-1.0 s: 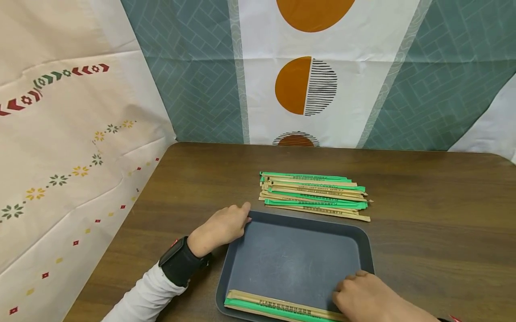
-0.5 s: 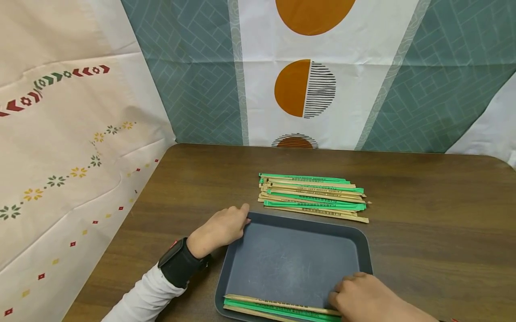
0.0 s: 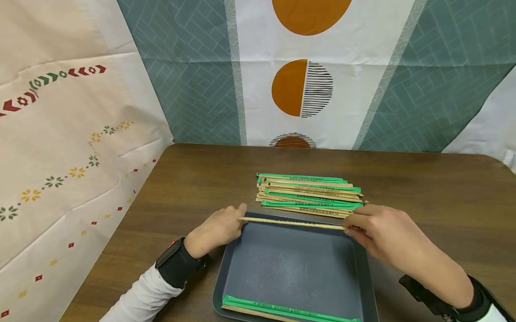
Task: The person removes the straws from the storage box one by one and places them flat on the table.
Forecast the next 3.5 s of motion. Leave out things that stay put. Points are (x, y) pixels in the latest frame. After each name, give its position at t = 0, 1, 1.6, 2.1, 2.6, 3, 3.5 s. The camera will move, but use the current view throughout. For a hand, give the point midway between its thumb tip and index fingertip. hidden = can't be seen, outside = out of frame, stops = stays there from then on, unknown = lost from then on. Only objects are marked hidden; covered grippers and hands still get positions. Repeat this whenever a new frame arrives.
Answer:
tan paper-wrapped straw: (297, 224) (309, 188) (310, 192) hidden hidden hidden hidden
green paper-wrapped straw: (290, 310) (290, 310) (290, 310) (290, 310) (290, 312) (294, 268) (304, 190)
right hand: (345, 235) (349, 202) (351, 201) (331, 251) outside (339, 273) (343, 197)

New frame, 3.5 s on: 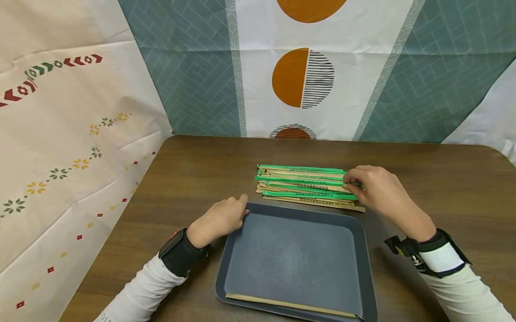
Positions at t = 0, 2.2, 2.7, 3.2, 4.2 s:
green paper-wrapped straw: (305, 182) (313, 194) stops
tan paper-wrapped straw: (290, 305) (290, 305) (294, 311) (290, 292) (311, 199)

